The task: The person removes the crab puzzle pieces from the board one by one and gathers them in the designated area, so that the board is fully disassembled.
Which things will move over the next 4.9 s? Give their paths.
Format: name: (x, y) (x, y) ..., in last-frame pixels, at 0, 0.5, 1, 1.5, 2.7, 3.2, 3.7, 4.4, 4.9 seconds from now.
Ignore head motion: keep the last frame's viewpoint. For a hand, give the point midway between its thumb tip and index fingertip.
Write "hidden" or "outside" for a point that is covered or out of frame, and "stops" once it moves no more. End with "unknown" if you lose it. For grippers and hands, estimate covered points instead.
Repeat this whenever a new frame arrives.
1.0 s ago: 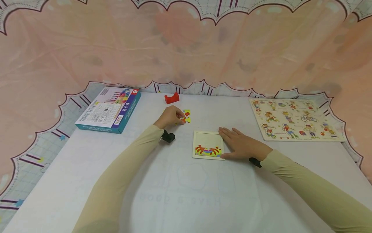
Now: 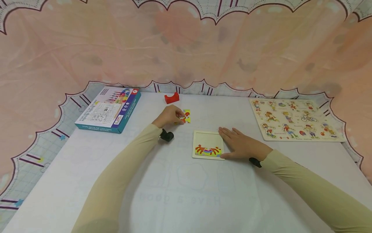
left hand: (180, 120) (187, 130) (194, 150) (195, 152) (196, 153) (196, 153) (196, 153) (198, 154) (198, 154)

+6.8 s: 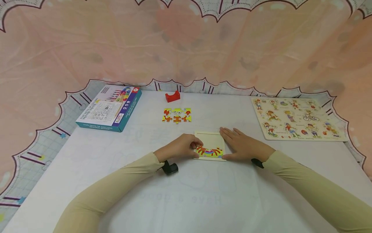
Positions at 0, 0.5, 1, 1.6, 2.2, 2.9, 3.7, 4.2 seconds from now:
corner puzzle piece with crab's left legs: (200, 151) (193, 143) (169, 129) (164, 128) stops
left hand: (197, 151) (189, 144) (167, 130) (160, 128) (159, 128) (159, 128) (166, 126) (200, 147)

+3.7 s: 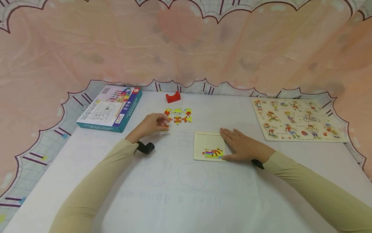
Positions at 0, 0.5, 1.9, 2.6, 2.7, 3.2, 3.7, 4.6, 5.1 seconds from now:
puzzle piece with striped crab belly: (209, 153) (209, 153) (209, 154) (210, 154) (210, 154) (209, 153) (209, 153) (181, 129) (176, 129)
left hand: (166, 127) (200, 147) (204, 155) (205, 154) (205, 154) (204, 154) (205, 153) (176, 131) (170, 128)

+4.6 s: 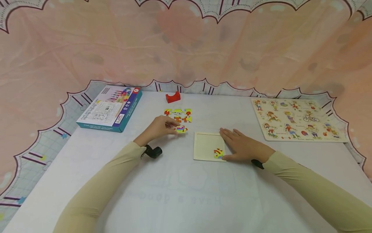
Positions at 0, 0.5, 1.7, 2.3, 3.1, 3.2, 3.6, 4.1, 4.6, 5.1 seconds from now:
left hand: (176, 131) (170, 128) (170, 128) (177, 127) (211, 151) stops

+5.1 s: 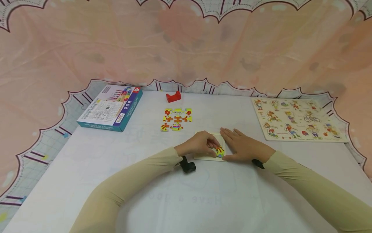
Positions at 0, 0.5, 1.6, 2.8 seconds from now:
corner puzzle piece with crab legs and blue patch: (220, 152) (217, 150) (189, 127) (188, 127)
left hand: (214, 152) (210, 150) (184, 128) (182, 128)

